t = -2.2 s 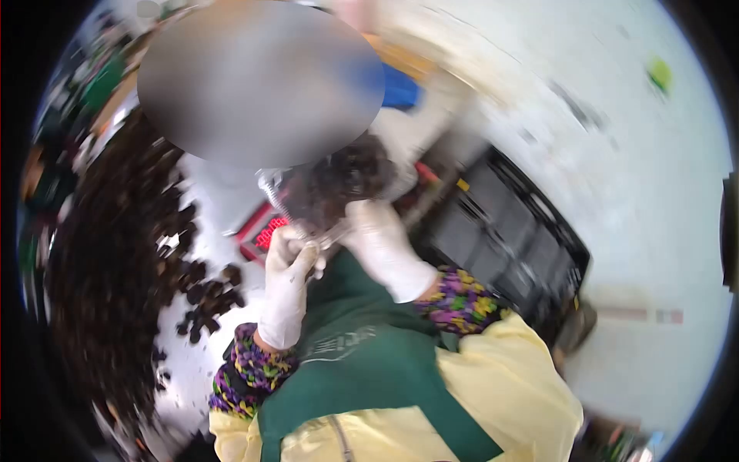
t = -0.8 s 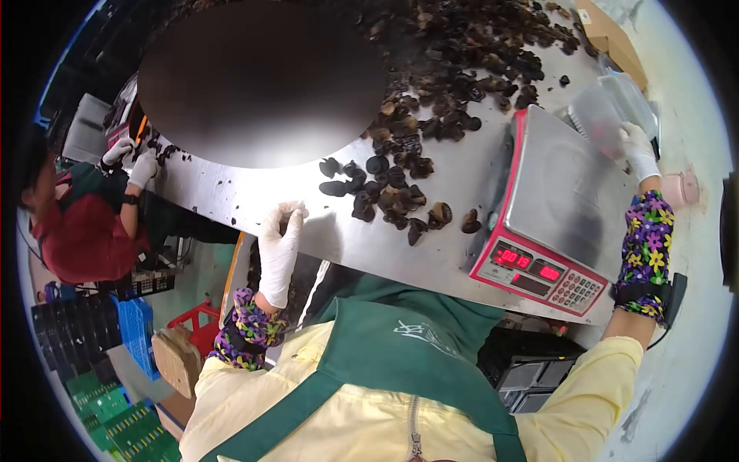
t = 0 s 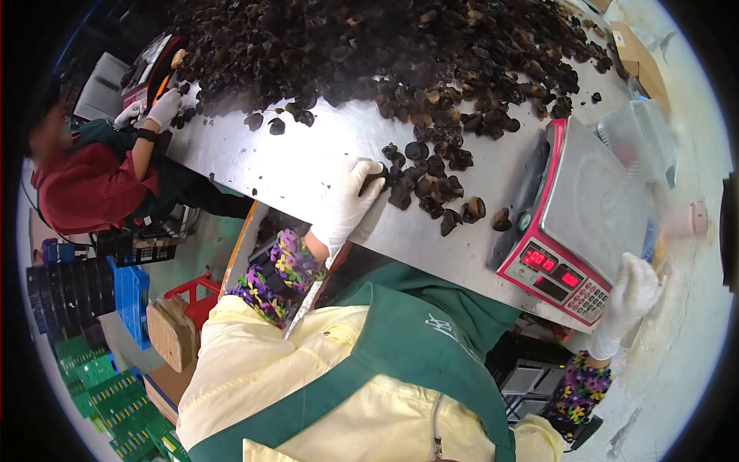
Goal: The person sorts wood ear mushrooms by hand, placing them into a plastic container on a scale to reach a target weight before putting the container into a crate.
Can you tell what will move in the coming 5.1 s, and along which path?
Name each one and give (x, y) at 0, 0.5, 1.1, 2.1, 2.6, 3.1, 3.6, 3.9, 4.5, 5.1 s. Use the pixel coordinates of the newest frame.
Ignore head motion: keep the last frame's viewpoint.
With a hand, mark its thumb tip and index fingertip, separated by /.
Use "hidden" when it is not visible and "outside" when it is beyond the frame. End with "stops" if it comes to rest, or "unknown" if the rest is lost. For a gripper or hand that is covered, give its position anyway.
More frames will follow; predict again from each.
handful of wood ear mushrooms: (427, 187) (438, 200) (432, 210) (628, 244) (612, 232) (612, 232) hidden hidden hidden hidden
dark wood ear mushroom piece: hidden hidden (376, 177) (376, 177) (381, 182) (346, 174) (585, 225) hidden hidden hidden
dark wood ear mushroom piece: hidden hidden (411, 172) (411, 172) (411, 172) (410, 172) (603, 223) (658, 231) hidden hidden
left hand: (380, 185)/(379, 167) (432, 224)/(445, 168) (413, 220)/(427, 199) (622, 255)/(641, 229) (396, 183)/(402, 159) (363, 174)/(363, 159) (565, 265)/(594, 200) (611, 261)/(643, 191) (453, 150)/(459, 147) (442, 189)/(452, 161)
right hand: (628, 263)/(631, 255) (450, 262)/(474, 217) (447, 232)/(446, 208) (634, 273)/(662, 247) (493, 249)/(491, 228) (418, 179)/(417, 171) (593, 229)/(592, 206) (653, 236)/(659, 227) (516, 236)/(519, 212) (445, 198)/(463, 158)

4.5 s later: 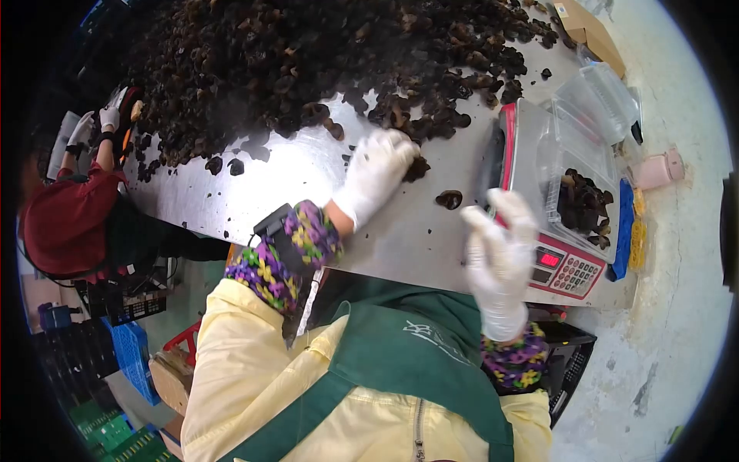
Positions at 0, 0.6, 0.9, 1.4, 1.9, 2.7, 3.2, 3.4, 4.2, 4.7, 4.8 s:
handful of wood ear mushrooms: hidden hidden hidden (389, 190) (389, 190) (401, 199) (412, 217) (409, 230) (425, 202) (615, 204) (604, 209)
left hand: (405, 159)/(411, 154) (402, 198)/(407, 169) (399, 144)/(406, 130) (302, 173)/(305, 161) (331, 224)/(323, 189) (390, 198)/(394, 154) (408, 203)/(417, 178) (404, 228)/(408, 201) (410, 198)/(424, 176) (608, 207)/(619, 186) (590, 218)/(608, 189)
right hand: (480, 231)/(477, 208) (408, 207)/(417, 164) (423, 229)/(424, 197) (415, 231)/(423, 198) (402, 221)/(410, 201) (402, 220)/(420, 173) (400, 232)/(426, 185) (403, 242)/(426, 197) (496, 229)/(509, 212) (619, 215)/(630, 197) (627, 225)/(635, 205)

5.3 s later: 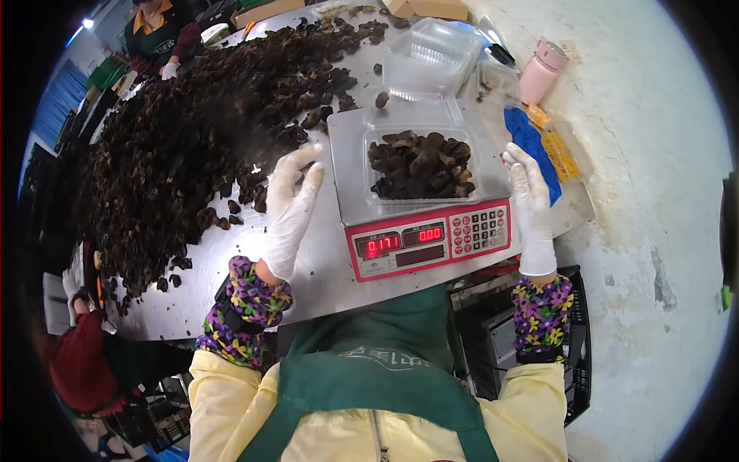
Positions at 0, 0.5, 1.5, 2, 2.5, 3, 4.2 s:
clear plastic clamshell container: (420, 156) (420, 156) (420, 156) (420, 156) (407, 155) (409, 162) (402, 162)
left hand: (322, 169)/(320, 149) (375, 93)/(376, 80) (398, 160)/(406, 148) (280, 223)/(285, 216) (343, 188)/(348, 178) (350, 194)/(351, 188) (365, 212)/(352, 188)
right hand: (513, 164)/(508, 146) (473, 178)/(474, 156) (501, 191)/(497, 174) (514, 171)/(507, 160) (482, 86)/(456, 93) (457, 202)/(457, 207) (428, 200)/(414, 168)

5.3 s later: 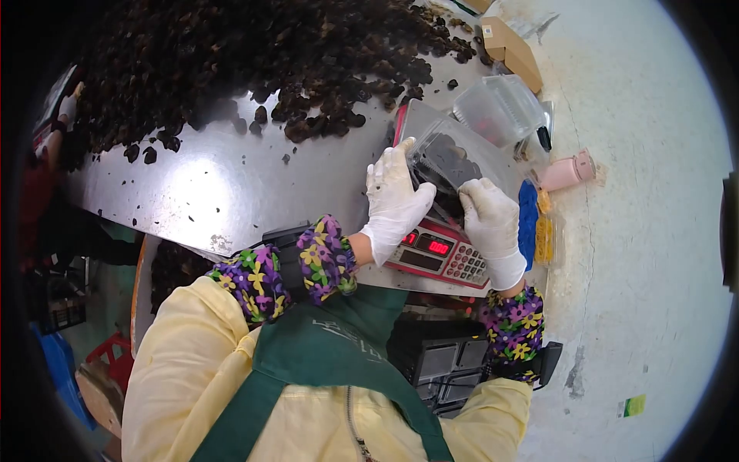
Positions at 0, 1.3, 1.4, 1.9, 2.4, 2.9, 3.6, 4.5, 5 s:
clear plastic clamshell container: (448, 171) (454, 174) (458, 179) (453, 175) (453, 175) (452, 175) (451, 181) (466, 309) hidden
dark wood ear mushroom piece: hidden hidden (440, 172) (203, 244) hidden hidden hidden hidden hidden
left hand: (424, 187)/(407, 140) (430, 172)/(433, 133) (451, 180)/(456, 141) (210, 246)/(212, 231) (267, 216)/(273, 197) (397, 159)/(395, 151) (399, 176)/(399, 169) (410, 263)/(421, 251) (322, 206)/(328, 198)
right hand: (464, 194)/(466, 191) (481, 152)/(474, 165) (476, 157)/(468, 171) (528, 197)/(511, 194) (531, 199)/(520, 189) (525, 177)/(510, 171) (477, 231)/(473, 230) (471, 322)/(475, 319) (461, 382)/(472, 389)

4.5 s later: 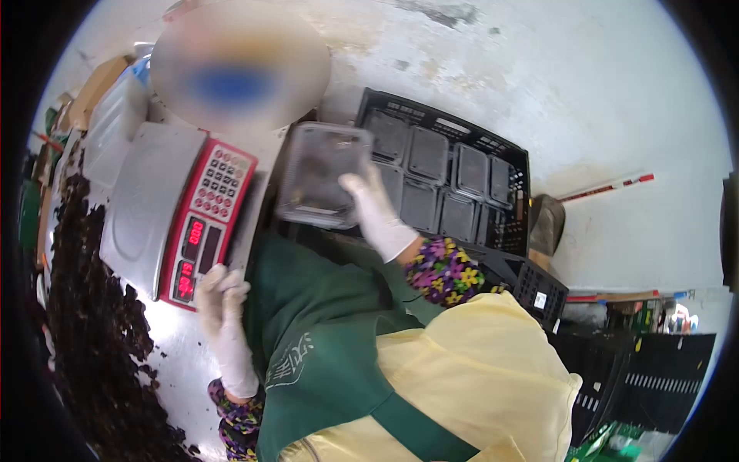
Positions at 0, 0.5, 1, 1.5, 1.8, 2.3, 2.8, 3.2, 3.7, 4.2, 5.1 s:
clear plastic clamshell container: hidden hidden (115, 121) (124, 117) (120, 176) (140, 224) stops
left hand: (224, 288)/(214, 269) (190, 350)/(184, 343) (210, 400)/(200, 401) (208, 395)/(195, 393) (140, 343)/(117, 336) (164, 338)/(154, 333) (123, 308)/(112, 305) (167, 373)/(154, 367) (125, 313)/(116, 303) (137, 338)/(115, 327) (165, 341)/(159, 339)
right hand: (337, 179)/(345, 160) (443, 174)/(458, 160) (134, 91)/(125, 83) (127, 105)/(133, 91) (109, 156)/(105, 153) (225, 361)/(200, 372) (216, 361)/(195, 361) (216, 360)/(197, 361) (215, 358)/(198, 358) (214, 359)/(198, 360) (210, 354)/(196, 357)

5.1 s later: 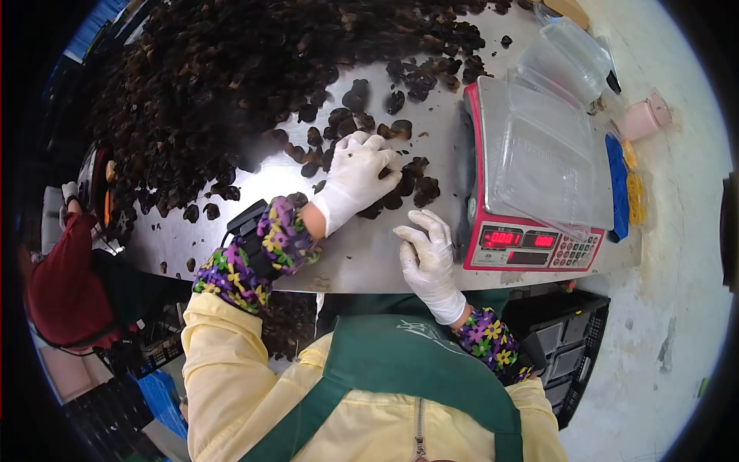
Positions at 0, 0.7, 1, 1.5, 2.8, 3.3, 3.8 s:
dark wood ear mushroom piece: hidden hidden hidden hidden (360, 261) (250, 317) hidden
left hand: (392, 177)/(391, 167) (372, 183)/(381, 163) (356, 225)/(368, 215) (339, 172)/(343, 151) (360, 263)/(357, 242) (256, 310)/(242, 298) (339, 245)/(336, 224)
right hand: (407, 244)/(401, 230) (408, 214)/(405, 181) (401, 246)/(393, 228) (389, 220)/(387, 187) (369, 261)/(363, 257) (372, 237)/(374, 228) (409, 234)/(413, 229)

